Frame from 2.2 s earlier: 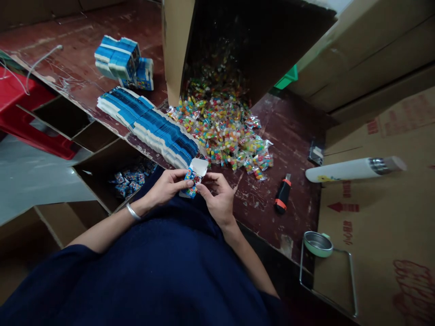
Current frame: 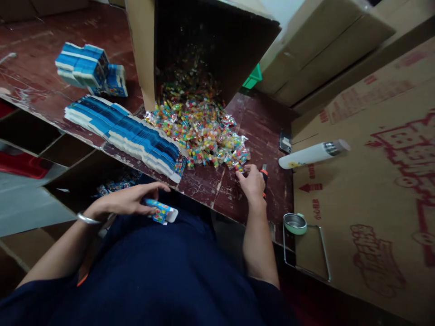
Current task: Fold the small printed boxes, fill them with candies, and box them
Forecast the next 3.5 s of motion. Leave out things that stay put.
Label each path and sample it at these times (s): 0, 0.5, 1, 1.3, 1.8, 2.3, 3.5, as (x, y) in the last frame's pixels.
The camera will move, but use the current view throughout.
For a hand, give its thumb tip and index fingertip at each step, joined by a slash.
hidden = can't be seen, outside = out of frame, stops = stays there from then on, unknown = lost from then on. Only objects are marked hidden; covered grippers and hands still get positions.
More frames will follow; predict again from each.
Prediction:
small blue printed box: (160, 212) (185, 190) (187, 188) (186, 195) (182, 189) (176, 190) hidden
clear packet of colorful candies: (240, 169) (222, 175) hidden hidden hidden hidden hidden
small blue printed box: (180, 166) (180, 166) (180, 166) (180, 166) (180, 166) (180, 166) (176, 186)
left hand: (159, 210)/(167, 195) (182, 196)/(183, 190) (187, 193)/(185, 172) (189, 195)/(186, 183) (183, 193)/(179, 178) (175, 190)/(177, 178) (174, 197)/(183, 183)
right hand: (238, 170)/(243, 167) (231, 174)/(230, 172) (199, 177)/(198, 175) (191, 184)/(191, 185) (184, 180)/(188, 179) (186, 179)/(181, 179) (175, 200)/(178, 177)

